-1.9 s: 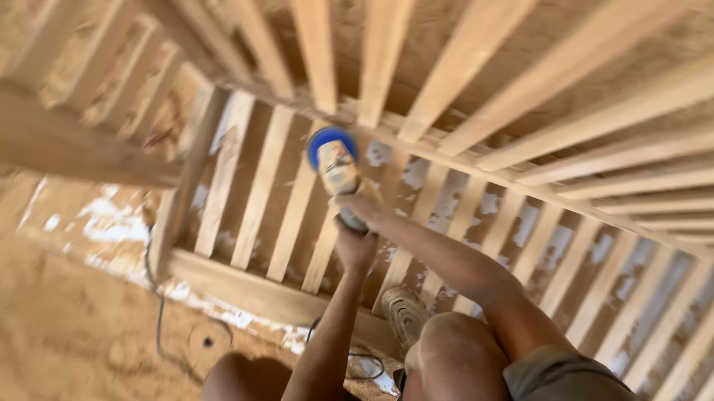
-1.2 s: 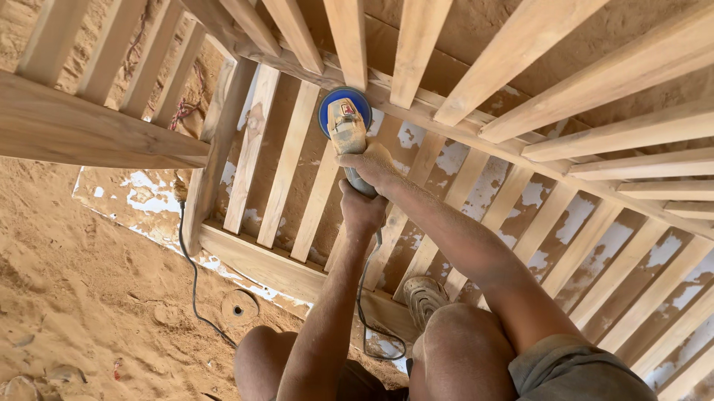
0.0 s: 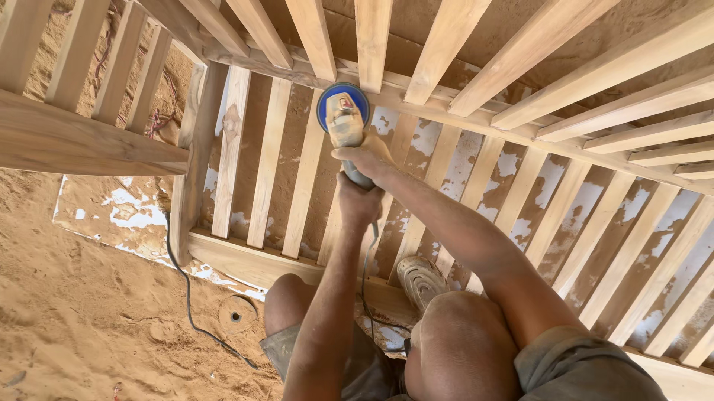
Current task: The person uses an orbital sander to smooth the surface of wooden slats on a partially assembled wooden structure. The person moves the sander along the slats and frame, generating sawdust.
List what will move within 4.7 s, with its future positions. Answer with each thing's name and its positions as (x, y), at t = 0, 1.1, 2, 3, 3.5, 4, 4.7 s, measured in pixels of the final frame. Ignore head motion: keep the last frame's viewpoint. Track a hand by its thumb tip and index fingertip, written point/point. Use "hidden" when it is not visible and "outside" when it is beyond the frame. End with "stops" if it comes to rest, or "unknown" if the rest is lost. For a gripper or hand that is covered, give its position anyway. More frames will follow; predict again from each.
corded sander with blue disc: (348, 129) (391, 147) (415, 155) (399, 152) (408, 158) (442, 167) (442, 167)
left hand: (382, 182)/(356, 176) (417, 206)/(390, 190) (430, 218)/(405, 203) (435, 208)/(405, 197) (422, 220)/(397, 204) (452, 229)/(430, 213) (467, 230)/(438, 214)
right hand: (335, 153)/(340, 146) (378, 168)/(385, 153) (399, 174)/(402, 166) (391, 182)/(400, 166) (389, 181)/(397, 173) (424, 188)/(427, 182) (428, 188)/(429, 178)

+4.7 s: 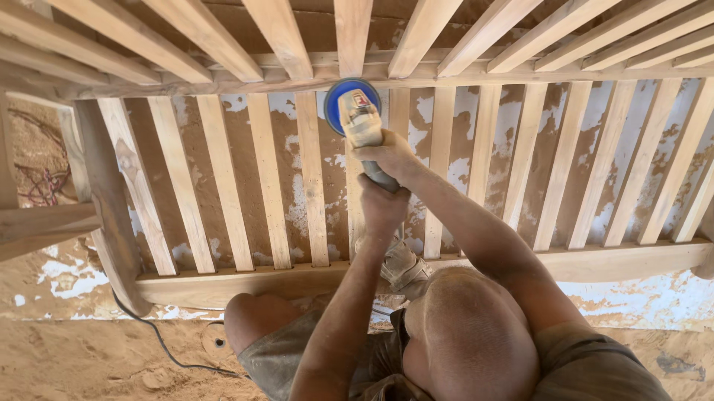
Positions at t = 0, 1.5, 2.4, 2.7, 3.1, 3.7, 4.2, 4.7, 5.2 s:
corded sander with blue disc: (363, 127) (404, 132) (454, 137) (454, 134) (463, 136) (379, 130) (418, 134) (468, 161) (623, 210)
left hand: (406, 182)/(376, 175) (440, 195)/(410, 188) (477, 204)/(444, 187) (481, 200)/(448, 185) (464, 207)/(440, 184) (406, 196)/(380, 181) (423, 197)/(400, 183) (403, 217)/(391, 165) outside
right hand: (355, 153)/(356, 143) (397, 161)/(399, 150) (443, 163)/(444, 153) (444, 160)/(445, 150) (448, 154)/(452, 145) (369, 158)/(374, 147) (399, 160)/(409, 148) (443, 176)/(456, 160) (584, 223)/(608, 205)

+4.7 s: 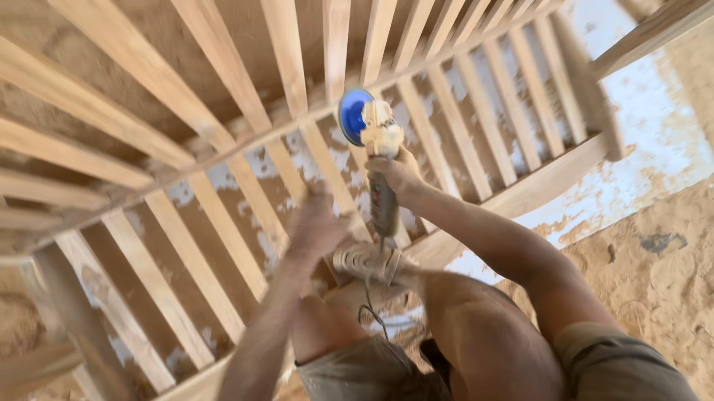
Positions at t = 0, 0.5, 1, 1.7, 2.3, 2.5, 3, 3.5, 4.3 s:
corded sander with blue disc: (380, 145) (493, 119) (466, 158) (366, 145) (425, 117) (440, 111) (394, 136) (464, 103) (469, 99)
left hand: (354, 210)/(324, 172) outside (138, 47)/(65, 6) (340, 205)/(305, 234) (341, 216)/(307, 247) (339, 217)/(306, 248) (337, 219)/(304, 250) (335, 217)/(301, 250) (334, 221)/(299, 254)
right hand: (368, 164)/(373, 150) (476, 141)/(485, 122) (458, 179)/(467, 163) (374, 162)/(381, 145) (428, 136)/(434, 119) (439, 129)/(451, 117) (404, 155)/(411, 139) (456, 124)/(465, 113) (464, 120)/(470, 108)

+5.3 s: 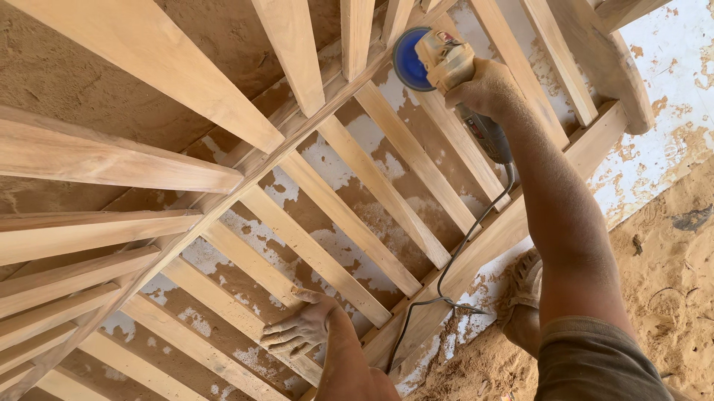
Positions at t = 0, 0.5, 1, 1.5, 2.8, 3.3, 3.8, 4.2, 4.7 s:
corded sander with blue disc: (451, 74) (422, 96) (433, 79) (467, 38) (503, 26) (506, 34) (493, 47) outside (528, 12)
left hand: (294, 289)/(272, 332) (289, 289)/(263, 334) (277, 291)/(255, 338) (326, 247)/(292, 285) (418, 183)/(382, 224) (422, 179)/(384, 221) (420, 184)/(384, 224) stops
right hand: (451, 108)/(460, 83) (428, 130)/(435, 105) (442, 109)/(447, 84) (477, 67)/(478, 42) (524, 49)/(516, 33) (512, 62)/(515, 39) (506, 74)/(504, 49) (550, 29)/(555, 13) (540, 41)/(539, 21)

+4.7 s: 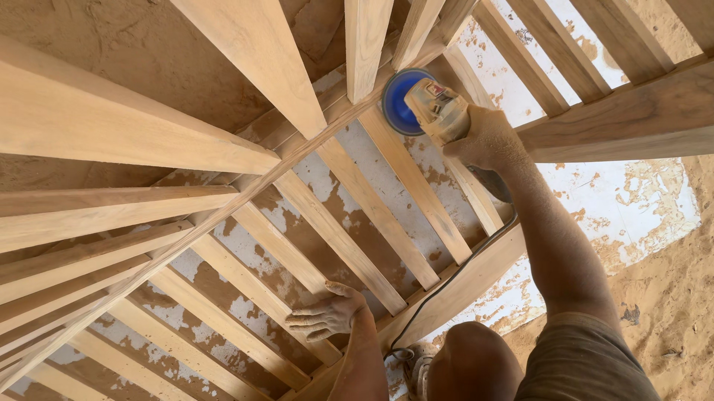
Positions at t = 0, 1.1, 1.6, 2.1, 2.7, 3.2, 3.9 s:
corded sander with blue disc: (444, 119) (453, 113) (478, 265) (473, 327) outside (426, 337) (488, 268)
left hand: (321, 276)/(282, 311) (318, 273)/(281, 305) (315, 261)/(273, 299) outside outside outside/(410, 376) (478, 317)/(458, 302)
right hand: (450, 153)/(457, 127) (443, 136)/(454, 122) (466, 283)/(469, 258) (453, 343)/(457, 313) outside (411, 360)/(423, 345) (477, 289)/(475, 277)

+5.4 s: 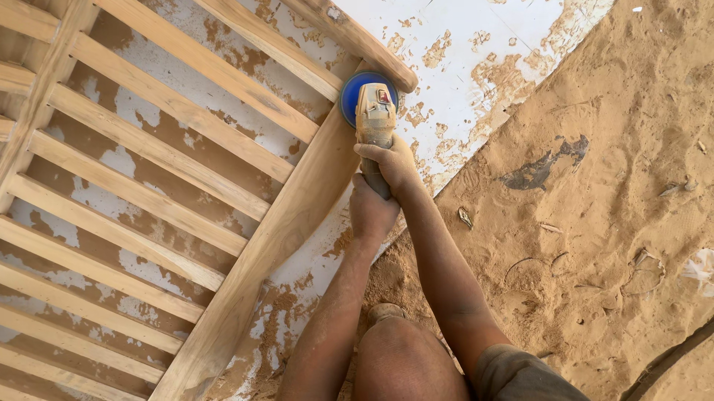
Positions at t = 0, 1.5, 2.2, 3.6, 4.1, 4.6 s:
corded sander with blue disc: (375, 123) (375, 119) (360, 111) (347, 190) (352, 200) (384, 127)
left hand: (399, 192)/(370, 179) (399, 186)/(371, 175) (383, 180)/(358, 171) (384, 246)/(354, 234) (384, 258)/(362, 251) (401, 202)/(374, 181)
right hand: (358, 146)/(362, 135) (360, 144)/(361, 135) (344, 138)/(345, 127) (338, 221)/(340, 213) (345, 232)/(347, 218) (369, 150)/(368, 146)

